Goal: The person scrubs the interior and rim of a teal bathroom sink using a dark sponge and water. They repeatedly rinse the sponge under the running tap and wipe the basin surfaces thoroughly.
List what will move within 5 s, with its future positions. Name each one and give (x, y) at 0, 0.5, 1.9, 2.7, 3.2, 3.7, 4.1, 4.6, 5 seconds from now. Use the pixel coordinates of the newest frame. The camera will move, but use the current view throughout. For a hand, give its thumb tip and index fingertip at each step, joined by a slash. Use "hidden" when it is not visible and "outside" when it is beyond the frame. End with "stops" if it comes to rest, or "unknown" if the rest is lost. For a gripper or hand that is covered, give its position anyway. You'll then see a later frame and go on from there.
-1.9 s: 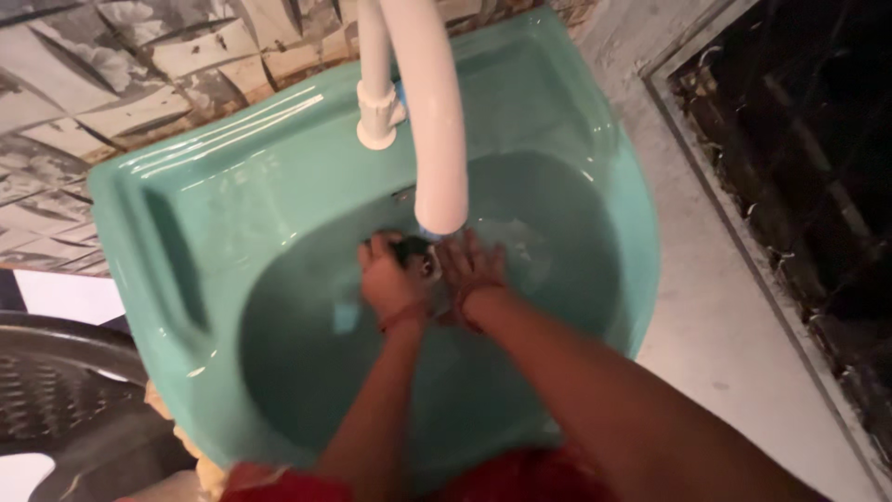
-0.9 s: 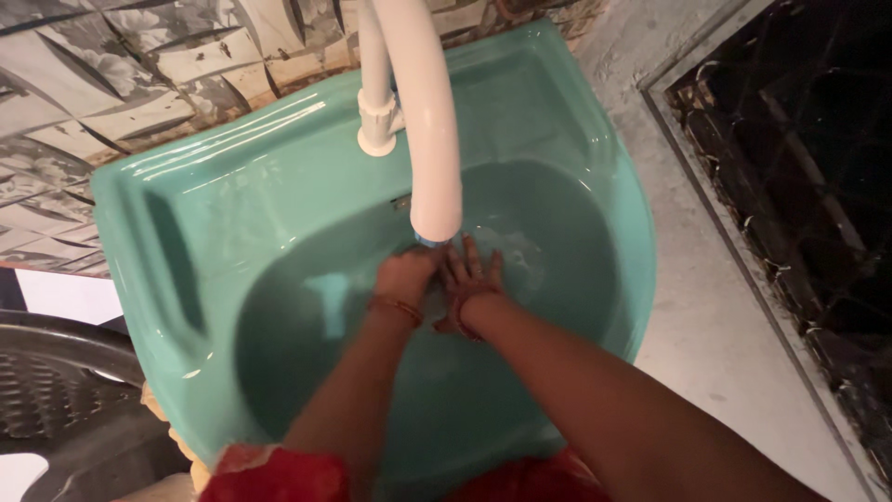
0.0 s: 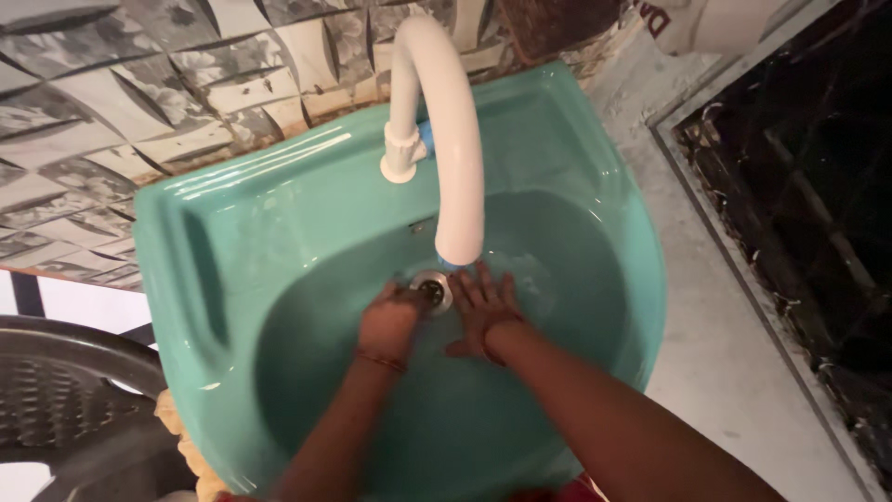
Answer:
dark green scrub sponge: (406, 291) (364, 312) hidden (450, 442) (280, 420) (249, 308) (230, 222) (230, 212) (250, 268)
left hand: (418, 310)/(421, 304) (375, 329)/(375, 330) (432, 403)/(419, 392) (435, 451)/(438, 445) (290, 441)/(274, 426) (250, 320)/(243, 313) (206, 219)/(214, 217) (219, 216)/(233, 223) (250, 291)/(252, 285)
right hand: (444, 354)/(453, 275) (453, 358)/(448, 295) (519, 387)/(494, 355) (482, 449)/(459, 431) (311, 438)/(314, 414) (281, 306)/(262, 274) (277, 293)/(262, 225) (270, 301)/(268, 225) (278, 300)/(260, 223)

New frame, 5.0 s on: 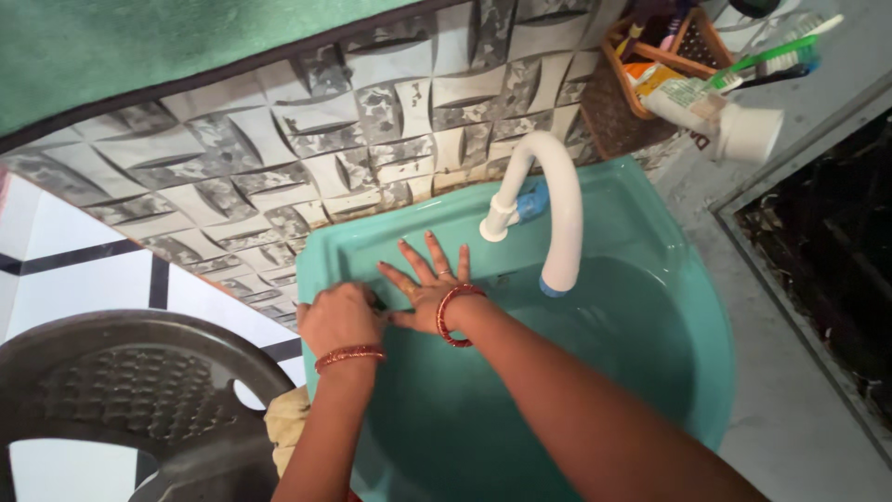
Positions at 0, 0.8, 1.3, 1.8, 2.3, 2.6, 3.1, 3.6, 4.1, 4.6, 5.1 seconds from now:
dark green scrub sponge: (371, 296) (328, 283) (325, 243) (327, 292) (341, 253) (339, 230) (440, 226) (405, 243) (389, 249) (370, 282) (371, 284)
left hand: (368, 313)/(370, 309) (339, 300)/(307, 272) (349, 270)/(301, 237) (354, 291)/(308, 292) (354, 264)/(326, 237) (321, 237)/(325, 231) (423, 221)/(429, 207) (420, 245)/(411, 244) (406, 260)/(380, 250) (419, 283)/(375, 272) (421, 287)/(381, 270)

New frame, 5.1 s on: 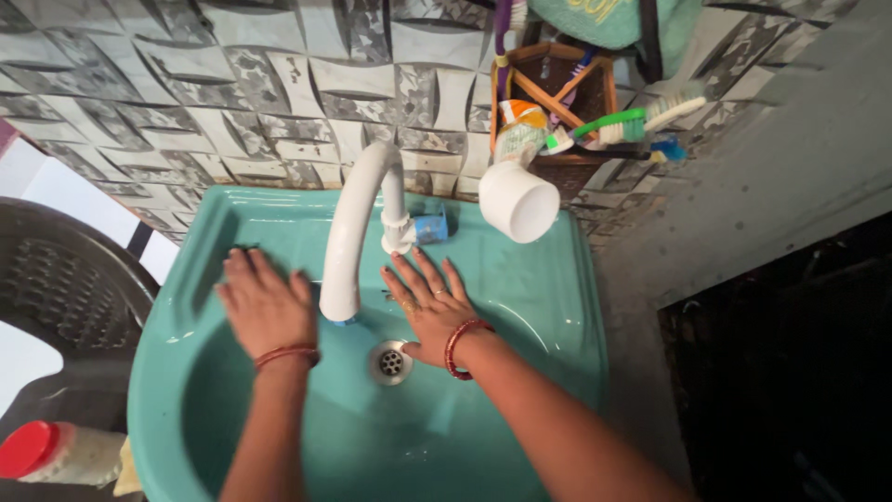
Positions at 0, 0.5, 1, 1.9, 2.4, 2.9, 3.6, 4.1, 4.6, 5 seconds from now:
dark green scrub sponge: (244, 257) (244, 246) (286, 248) hidden hidden (451, 243) hidden hidden (402, 319) (416, 348)
left hand: (302, 275)/(261, 246) (299, 259)/(254, 234) (346, 271)/(299, 242) (431, 248)/(388, 218) (437, 250)/(394, 223) (427, 250)/(398, 226) (418, 247)/(390, 238) (405, 256)/(384, 229) (406, 323)/(406, 298) (413, 367)/(420, 358)
right hand: (406, 351)/(386, 269) (413, 313)/(400, 259) (417, 279)/(416, 254) (468, 282)/(491, 245) (454, 295)/(474, 254) (413, 297)/(428, 254) (405, 322)/(429, 282) (336, 313)/(372, 267) (411, 324)/(409, 308) (442, 335)/(434, 310)

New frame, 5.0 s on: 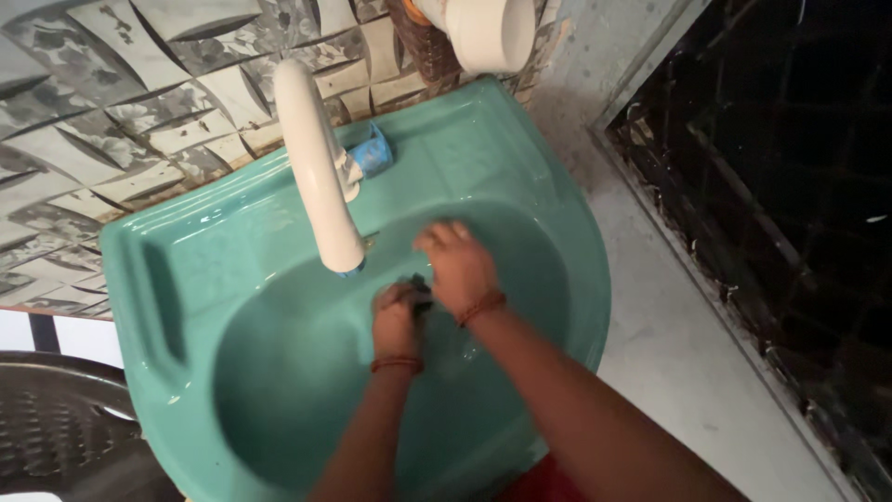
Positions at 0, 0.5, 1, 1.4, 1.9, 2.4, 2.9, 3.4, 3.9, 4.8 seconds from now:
dark green scrub sponge: (417, 293) (430, 270) (381, 290) (427, 258) (432, 242) (320, 317) (349, 288) (360, 287) (362, 313) (381, 332)
left hand: (423, 311)/(426, 299) (436, 282)/(438, 274) (394, 286)/(388, 291) (430, 255)/(426, 256) (433, 244)/(429, 239) (316, 305)/(293, 307) (330, 295)/(311, 290) (348, 280)/(334, 275) (367, 313)/(364, 313) (392, 340)/(387, 341)
right hand: (438, 263)/(419, 245) (442, 232)/(414, 187) (438, 241)/(417, 191) (430, 253)/(422, 193) (427, 253)/(419, 193) (439, 263)/(416, 192) (439, 253)/(416, 195) (446, 256)/(416, 196) (445, 252)/(415, 195) (452, 259)/(417, 193)

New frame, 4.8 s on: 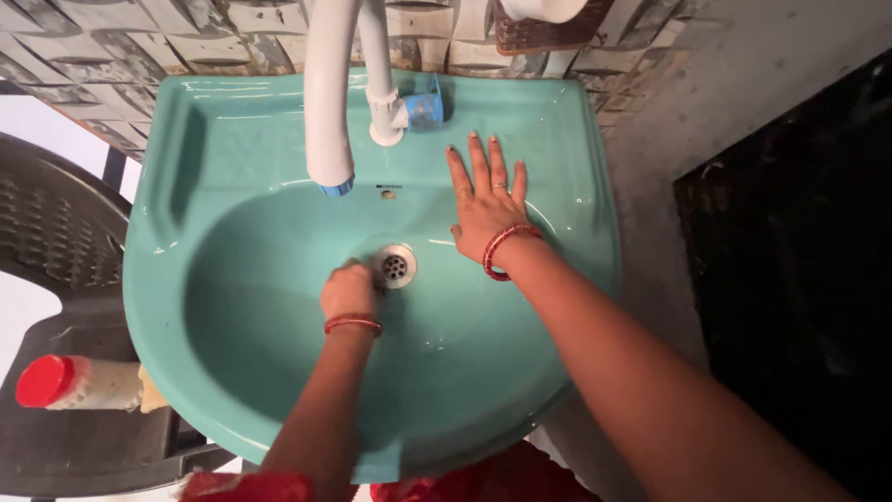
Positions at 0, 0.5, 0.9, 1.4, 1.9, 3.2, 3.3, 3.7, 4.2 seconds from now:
dark green scrub sponge: (368, 272) (370, 305) (417, 390) (417, 398) hidden (394, 273) (395, 265) (381, 243) (373, 219)
blue tap handle: (424, 109) (424, 109) (424, 109) (424, 109) (424, 109) (424, 109) (431, 112) (429, 80) (409, 100)
left hand: (375, 285)/(370, 283) (365, 325)/(363, 320) (411, 379)/(402, 363) (426, 399)/(409, 386) (330, 335)/(328, 331) (393, 265)/(400, 253) (389, 248)/(402, 238) (390, 205)/(398, 215) (365, 171)/(380, 178)
right hand: (459, 231)/(453, 150) (452, 257)/(447, 178) (430, 340)/(428, 286) (426, 361)/(421, 292) (375, 356)/(372, 311) (406, 127)/(445, 64) (409, 120)/(422, 71) (424, 91)/(427, 46) (430, 152)/(422, 142)

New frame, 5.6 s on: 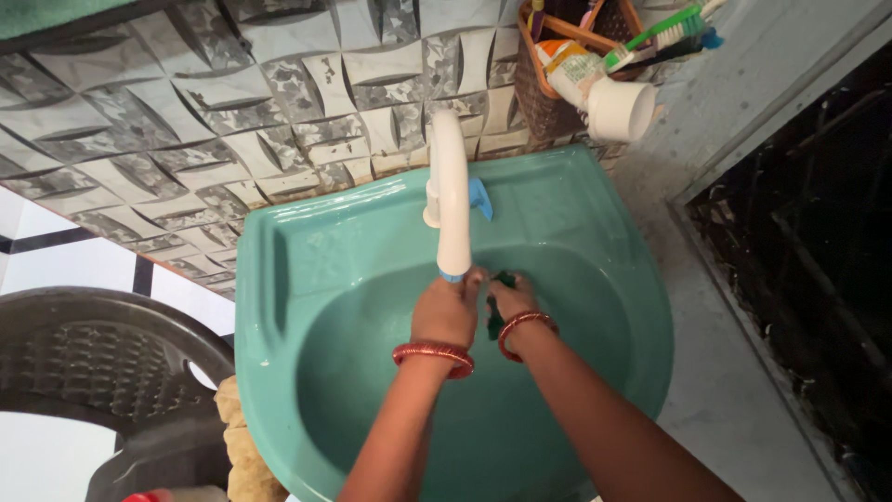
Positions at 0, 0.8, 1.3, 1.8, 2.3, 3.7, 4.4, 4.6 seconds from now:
dark green scrub sponge: (499, 301) (472, 295) (442, 287) hidden hidden hidden hidden hidden
left hand: (473, 277)/(477, 276) (504, 155)/(496, 125) (473, 114)/(513, 100) (420, 254)/(444, 232) (446, 223)/(468, 216) (454, 221)/(473, 203) (403, 258)/(413, 231) (374, 235)/(386, 206)
right hand: (488, 283)/(491, 281) (427, 237)/(403, 248) (447, 192)/(421, 199) (444, 255)/(425, 261) (455, 256)/(436, 259) (493, 233)/(499, 199) (426, 277)/(416, 250) (403, 273)/(391, 255)

